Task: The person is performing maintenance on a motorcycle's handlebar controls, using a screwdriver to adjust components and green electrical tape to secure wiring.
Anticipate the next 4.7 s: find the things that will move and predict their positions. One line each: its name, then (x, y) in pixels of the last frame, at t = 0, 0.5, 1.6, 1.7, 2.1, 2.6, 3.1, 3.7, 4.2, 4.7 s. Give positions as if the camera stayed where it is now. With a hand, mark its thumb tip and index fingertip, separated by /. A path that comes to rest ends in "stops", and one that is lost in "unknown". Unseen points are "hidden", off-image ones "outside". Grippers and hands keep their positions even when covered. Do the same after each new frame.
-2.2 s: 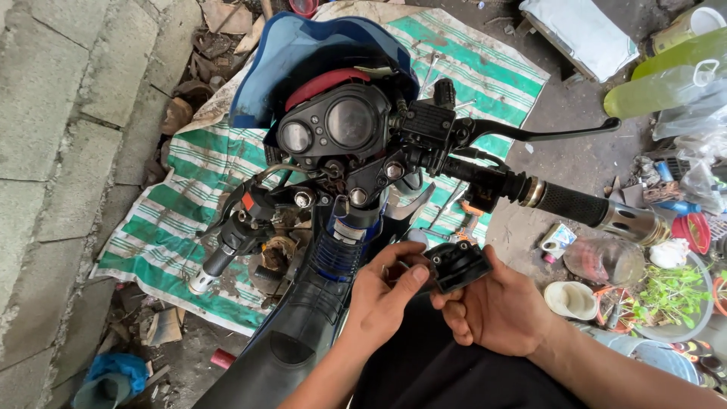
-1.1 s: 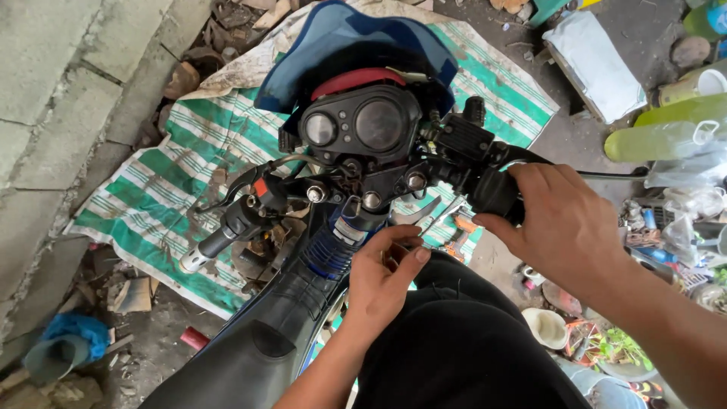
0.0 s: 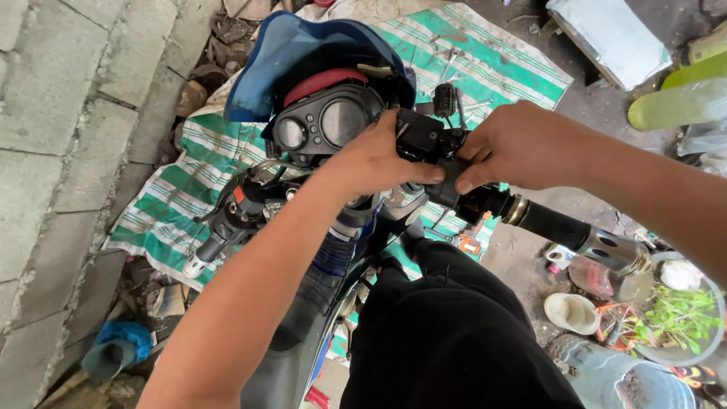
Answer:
black switch housing cover: (450, 182) (448, 181) (454, 192) (447, 191) (438, 162) (432, 172) (444, 185) (444, 178) stops
motorcycle handlebar assembly with gauges: (333, 155) (338, 155) (342, 166) (342, 167) (340, 163) (338, 159) (350, 166) (351, 166) stops
left hand: (446, 179)/(401, 117) (464, 188)/(397, 118) (448, 204)/(447, 174) (446, 203)/(442, 166) (424, 185)/(447, 142) (424, 189)/(444, 146) (434, 200)/(442, 158) (439, 205)/(434, 158) (438, 207)/(429, 171) (447, 212)/(438, 176)
right hand: (452, 188)/(462, 160) (463, 175)/(468, 169) (448, 181)/(481, 179) (451, 175)/(481, 167) (452, 149)/(449, 128) (438, 162)/(450, 140) (437, 187)/(489, 180) (427, 171)/(485, 169) (423, 167)/(492, 180) (423, 157)/(494, 175)

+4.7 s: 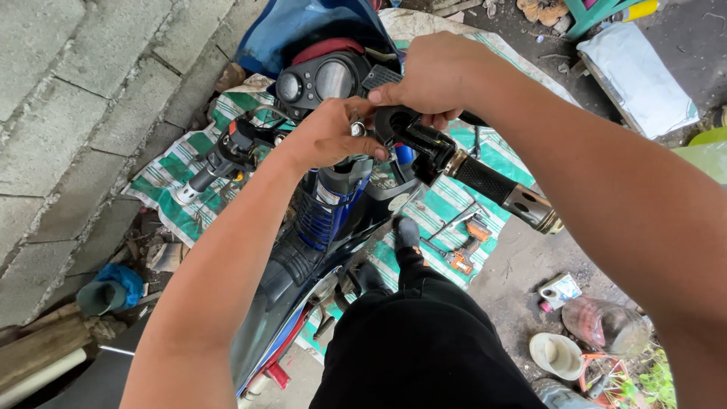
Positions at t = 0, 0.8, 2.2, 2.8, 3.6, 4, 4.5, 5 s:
black switch housing cover: (392, 122) (403, 137) (404, 136) (396, 133) (412, 89) (327, 257) (206, 331) (185, 341)
hooked pick tool with amber handle: hidden hidden (415, 232) (406, 228) hidden hidden hidden (151, 363)
left hand: (388, 154)/(391, 126) (390, 161)/(400, 113) (424, 186)/(420, 172) (417, 184)/(428, 176) (327, 260)/(335, 256) (290, 277)/(300, 261) (193, 386)/(181, 384) (161, 355)/(146, 363)
right hand: (371, 95)/(430, 122) (396, 128)/(424, 133) (395, 146)/(439, 140) (388, 148)/(440, 147) (397, 125)/(452, 104) (320, 288)/(326, 241) (221, 345)/(194, 322) (205, 351)/(168, 326)

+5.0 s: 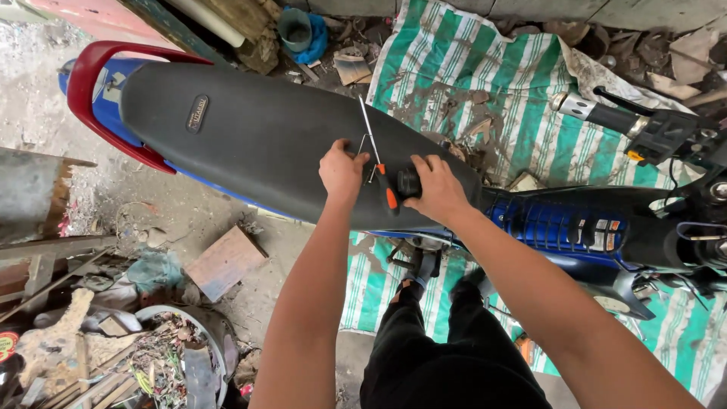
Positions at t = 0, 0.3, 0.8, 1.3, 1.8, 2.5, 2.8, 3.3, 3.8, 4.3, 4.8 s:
hooked pick tool with amber handle: (357, 153) (352, 153) (364, 166) stops
motorcycle handlebar assembly with gauges: (718, 204) (718, 204) (718, 204) (718, 204) outside outside outside outside outside stops
left hand: (367, 159)/(349, 146) (358, 155)/(342, 146) (455, 3)/(455, 19) outside outside outside outside outside outside outside outside
right hand: (407, 205)/(414, 158) (413, 203)/(427, 155) (452, 233)/(407, 259) outside outside outside outside outside outside outside outside

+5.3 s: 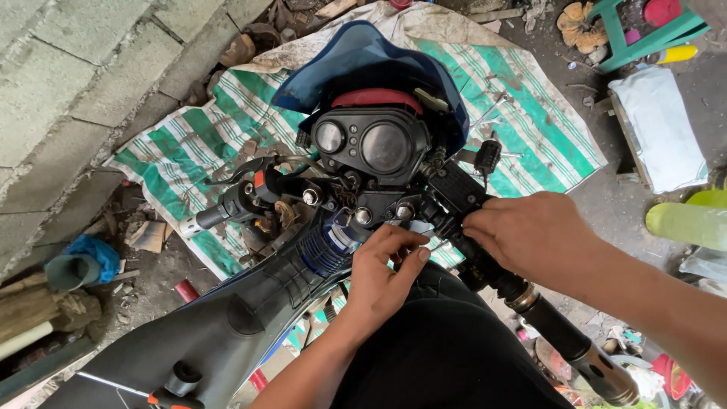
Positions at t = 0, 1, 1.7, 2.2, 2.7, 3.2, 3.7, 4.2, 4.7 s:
hooked pick tool with amber handle: outside outside (140, 407) (208, 335) (504, 280) (505, 262) (506, 252) (504, 253) (500, 240)
left hand: (424, 250)/(428, 243) (307, 285)/(302, 271) outside (225, 368)/(218, 357) (447, 326)/(448, 298) (394, 267)/(397, 254) (401, 269)/(404, 255) (394, 268)/(395, 255) (397, 268)/(397, 255)
right hand: (468, 232)/(471, 229) (496, 292)/(463, 266) (353, 346)/(370, 330) (355, 378)/(328, 343) (508, 305)/(489, 272) (529, 274)/(509, 259) (517, 248)/(504, 257) (512, 252)/(508, 265) (507, 236)/(501, 244)

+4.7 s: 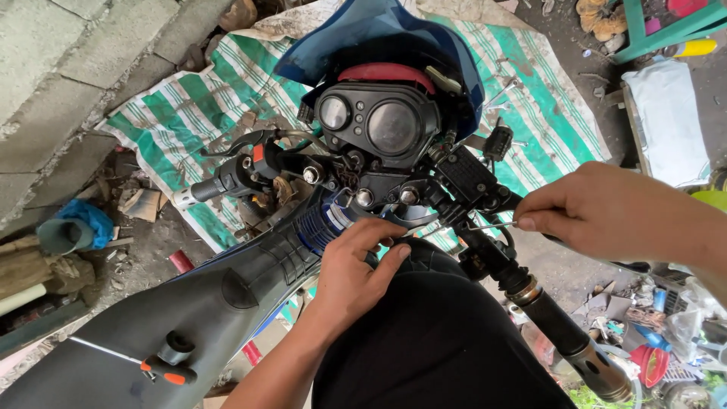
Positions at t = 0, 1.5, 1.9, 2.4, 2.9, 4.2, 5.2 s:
hooked pick tool with amber handle: (512, 224) (523, 263) (508, 238) (508, 234) (505, 215) (505, 219) (528, 235)
left hand: (405, 247)/(405, 234) (420, 248)/(422, 237) (341, 333)/(342, 317) (390, 289)/(390, 269) (408, 237)/(407, 217) (416, 240)/(422, 234) (456, 246)/(441, 251)
right hand: (521, 220)/(513, 228) (543, 283)/(531, 260) (521, 251)/(509, 234) (535, 258)/(524, 243) (534, 245)/(519, 228) (523, 254)/(515, 241) (548, 263)/(539, 265)

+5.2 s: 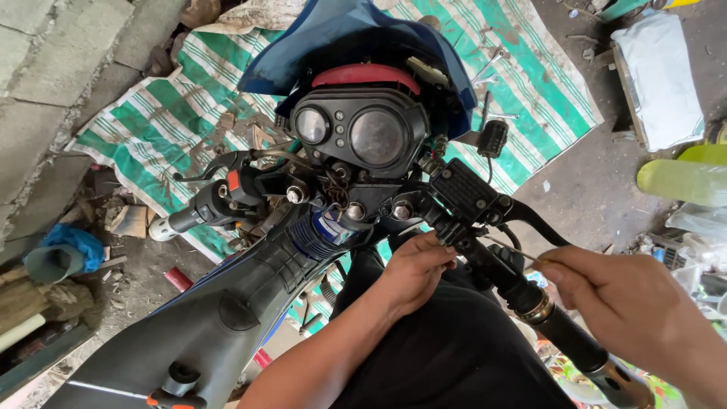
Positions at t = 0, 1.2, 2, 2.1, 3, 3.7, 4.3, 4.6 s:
hooked pick tool with amber handle: (532, 259) (517, 260) (581, 257) (589, 277) (649, 286) (520, 272) (450, 306) (497, 317)
left hand: (455, 252)/(439, 259) (457, 251)/(423, 251) (444, 249)/(442, 259) (441, 254)/(440, 263) (292, 308)/(295, 307) (403, 299)/(395, 290) (420, 273)/(423, 271) (447, 253)/(438, 285)
right hand: (553, 271)/(543, 271) (527, 270)/(551, 283) (592, 264)/(598, 293) (608, 280)/(611, 302) (640, 311)/(645, 287) (536, 305)/(527, 272) (475, 341)/(464, 303) (512, 351)/(505, 316)

